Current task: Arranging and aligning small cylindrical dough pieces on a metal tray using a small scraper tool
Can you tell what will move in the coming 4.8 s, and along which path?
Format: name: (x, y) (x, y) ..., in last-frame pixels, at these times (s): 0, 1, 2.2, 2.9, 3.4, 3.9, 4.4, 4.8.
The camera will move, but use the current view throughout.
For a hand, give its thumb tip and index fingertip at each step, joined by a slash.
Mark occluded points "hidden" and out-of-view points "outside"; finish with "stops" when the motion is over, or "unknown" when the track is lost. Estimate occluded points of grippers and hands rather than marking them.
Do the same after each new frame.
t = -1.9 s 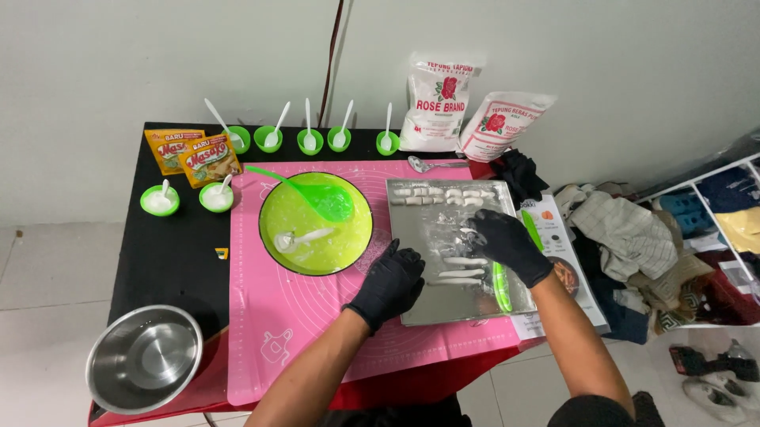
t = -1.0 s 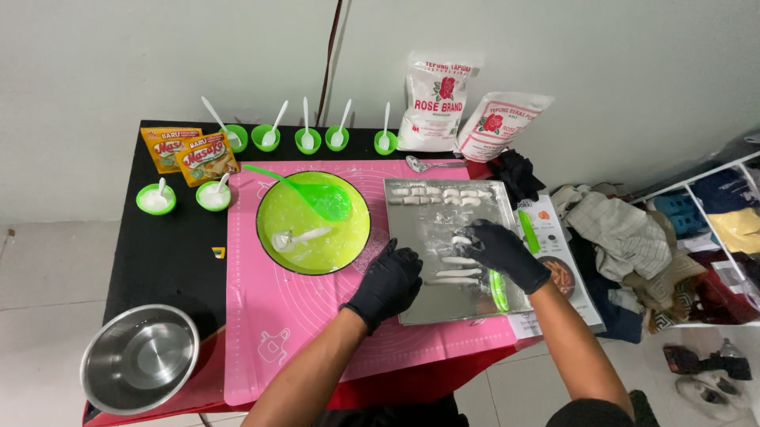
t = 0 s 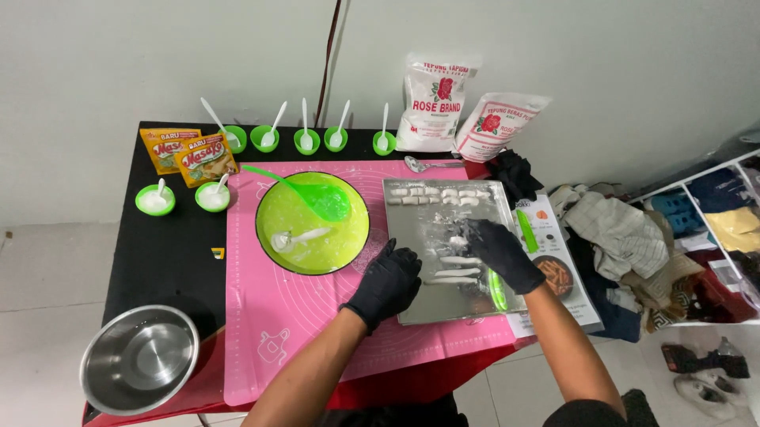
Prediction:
small white dough piece: (457, 241) (479, 220) hidden hidden hidden hidden hidden hidden
right hand: (462, 242)/(460, 222) (478, 214)/(481, 214) (461, 239)/(467, 231) (492, 199)/(499, 194) (496, 224)/(502, 216) (469, 273)/(473, 255) (439, 263)/(439, 248) (434, 268)/(436, 252)

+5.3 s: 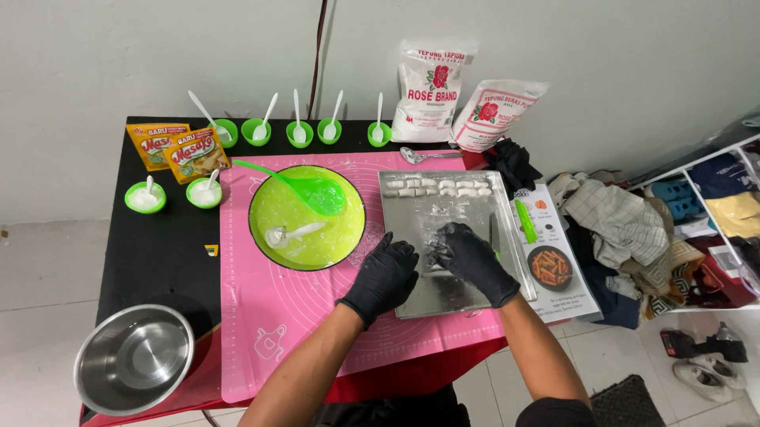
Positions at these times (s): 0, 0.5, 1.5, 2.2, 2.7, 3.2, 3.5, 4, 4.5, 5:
right hand: (432, 258)/(434, 239) (431, 256)/(436, 243) (425, 246)/(429, 236) (439, 211)/(449, 204) (439, 220)/(438, 210) (438, 224)/(443, 201) (437, 219)/(439, 208) (437, 217)/(440, 210) (452, 202)/(458, 191) (451, 210)/(455, 196)

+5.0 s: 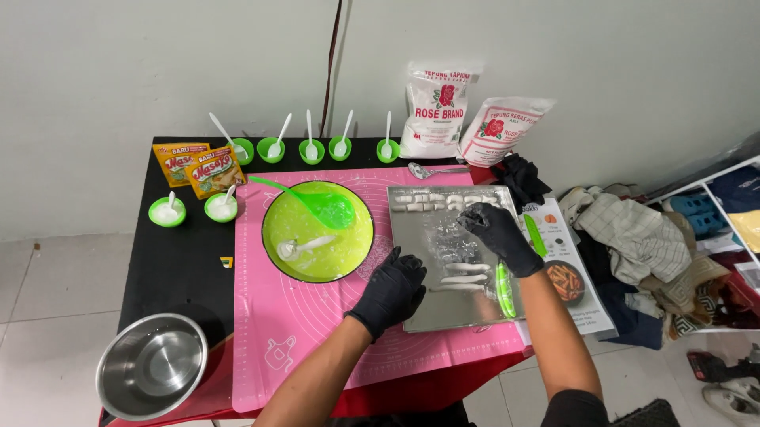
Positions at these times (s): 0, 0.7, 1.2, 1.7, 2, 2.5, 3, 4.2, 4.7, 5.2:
right hand: (458, 224)/(462, 211) (457, 224)/(460, 216) (474, 215)/(469, 216) (459, 221)/(463, 207) (466, 222)/(466, 212) (415, 222)/(420, 205) (410, 223)/(410, 205) (459, 258)/(464, 246) (450, 244)/(456, 231) (445, 245)/(449, 240)

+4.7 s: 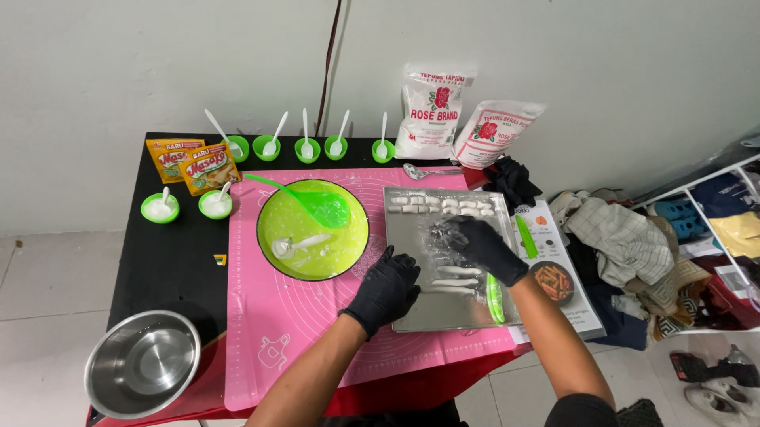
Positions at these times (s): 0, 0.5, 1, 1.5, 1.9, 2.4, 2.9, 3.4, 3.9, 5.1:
right hand: (444, 244)/(449, 232) (438, 246)/(442, 240) (454, 259)/(455, 249) (448, 255)/(447, 240) (455, 263)/(453, 244) (458, 267)/(456, 253) (471, 267)/(471, 256) (477, 234)/(481, 225) (478, 262)/(476, 254) (354, 229)/(346, 223)

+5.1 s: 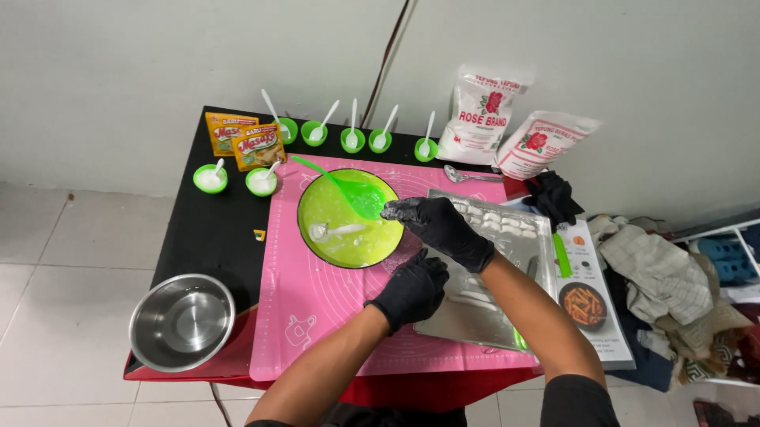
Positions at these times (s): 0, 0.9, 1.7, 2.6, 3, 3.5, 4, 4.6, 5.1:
green-handled knife: (528, 278) (528, 278) (543, 298) (555, 292) (537, 288) (498, 284) (538, 267) (611, 267) (624, 279)
left hand: (446, 290)/(444, 275) (444, 293)/(448, 273) (444, 292)/(448, 274) (421, 278)/(437, 271) (428, 282)/(435, 277) (427, 279)/(436, 269) (428, 279)/(443, 263) (442, 275)/(449, 264) (430, 279)/(440, 265)
right hand: (394, 222)/(388, 214) (496, 290)/(505, 272) (525, 317)/(543, 292) (533, 313)/(537, 302) (544, 313)/(529, 300) (511, 310)/(509, 293) (526, 298)/(533, 292) (539, 305)/(535, 300) (530, 299)/(526, 295)

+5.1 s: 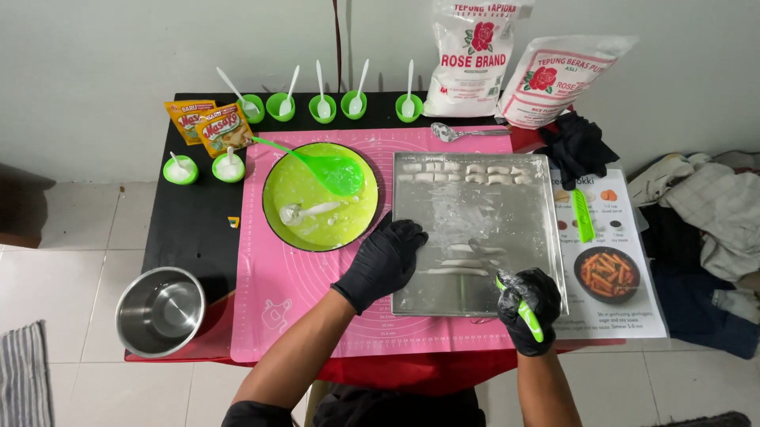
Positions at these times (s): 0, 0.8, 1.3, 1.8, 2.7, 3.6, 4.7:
green-handled knife: (507, 292) (500, 292) (501, 293) (504, 296) (530, 286) (517, 293) (517, 293)
right hand: (521, 274)/(519, 269) (517, 274)/(517, 268) (519, 275)/(520, 269) (519, 274)/(522, 268) (532, 266)/(537, 261) (531, 269)/(538, 264) (535, 270)/(544, 264)

